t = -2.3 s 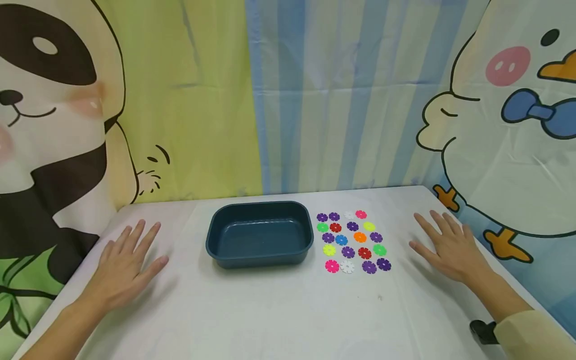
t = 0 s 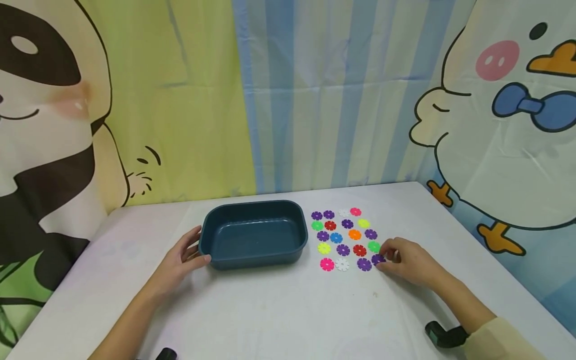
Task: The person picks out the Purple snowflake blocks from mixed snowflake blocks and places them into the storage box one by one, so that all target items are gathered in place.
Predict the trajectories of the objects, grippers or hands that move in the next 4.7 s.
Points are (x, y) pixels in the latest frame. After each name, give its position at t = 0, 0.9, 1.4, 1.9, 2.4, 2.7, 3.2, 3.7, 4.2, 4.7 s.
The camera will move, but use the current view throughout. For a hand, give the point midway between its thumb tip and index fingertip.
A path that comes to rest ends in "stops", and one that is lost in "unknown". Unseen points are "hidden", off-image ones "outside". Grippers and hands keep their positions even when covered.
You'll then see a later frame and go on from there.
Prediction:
purple snowflake block: (378, 259) (377, 258) (374, 248) (363, 238) (347, 229) (340, 223) (318, 215) (303, 209) (292, 206) (282, 205)
right hand: (376, 264) (378, 262) (374, 249) (363, 236) (348, 229) (340, 223) (319, 215) (304, 208) (293, 206) (282, 204)

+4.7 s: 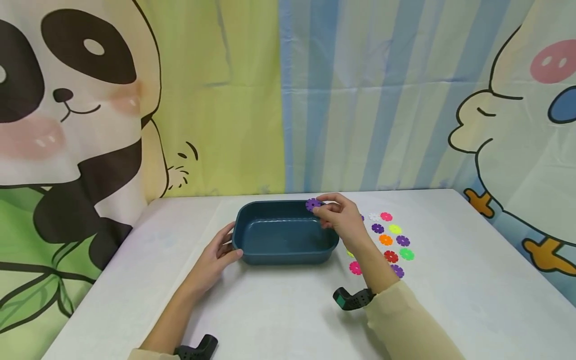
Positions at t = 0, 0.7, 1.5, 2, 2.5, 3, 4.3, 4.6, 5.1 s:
purple snowflake block: (313, 205) (297, 205) (282, 209) (269, 213) (259, 221) (261, 227) stops
right hand: (313, 204) (296, 204) (281, 208) (268, 213) (257, 220) (259, 227) stops

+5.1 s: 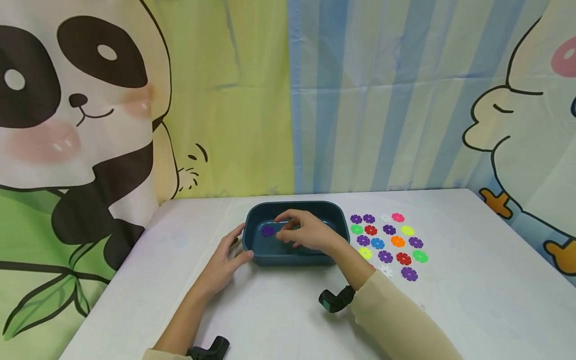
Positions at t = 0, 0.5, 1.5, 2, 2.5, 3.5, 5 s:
right hand: (272, 230) (288, 229) (323, 228) (343, 234) (368, 236) (396, 254) (406, 276)

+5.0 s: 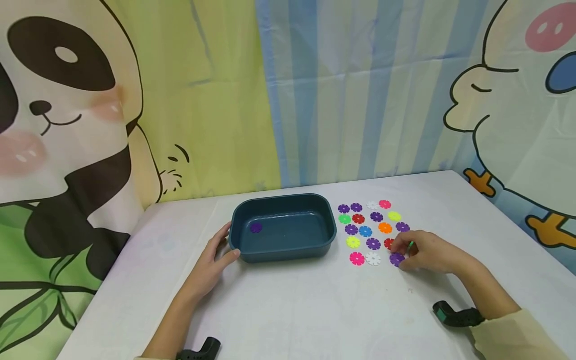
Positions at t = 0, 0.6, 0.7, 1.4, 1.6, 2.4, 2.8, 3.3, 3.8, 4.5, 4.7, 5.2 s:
purple snowflake block: (397, 259) (397, 259) (396, 258) (395, 260) (391, 256) (382, 223) (372, 215) (360, 208) (348, 205) (328, 204) (322, 203) (308, 204)
right hand: (394, 263) (394, 263) (394, 263) (390, 262) (389, 259) (380, 222) (371, 214) (360, 208) (348, 205) (327, 204) (321, 203) (307, 204)

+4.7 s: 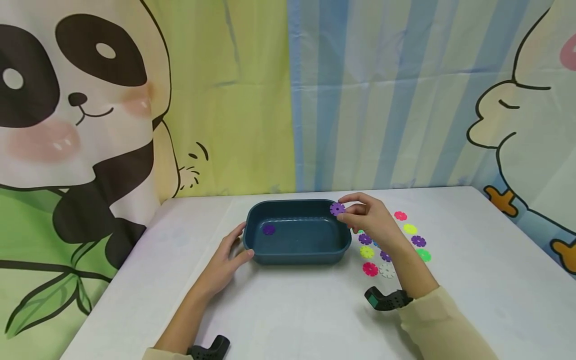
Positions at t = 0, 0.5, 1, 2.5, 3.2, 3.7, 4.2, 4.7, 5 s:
purple snowflake block: (337, 209) (324, 210) (311, 210) (290, 213) (286, 224) (287, 229) stops
right hand: (337, 209) (323, 209) (310, 210) (288, 214) (282, 224) stops

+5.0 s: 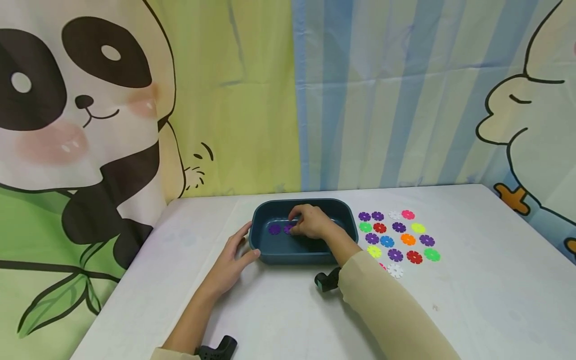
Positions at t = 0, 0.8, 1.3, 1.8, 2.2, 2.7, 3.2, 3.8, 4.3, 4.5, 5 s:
right hand: (287, 227) (292, 223) (304, 224) (309, 227) (316, 227) (325, 227) (336, 227) (352, 228) (377, 232) (387, 236) (391, 246)

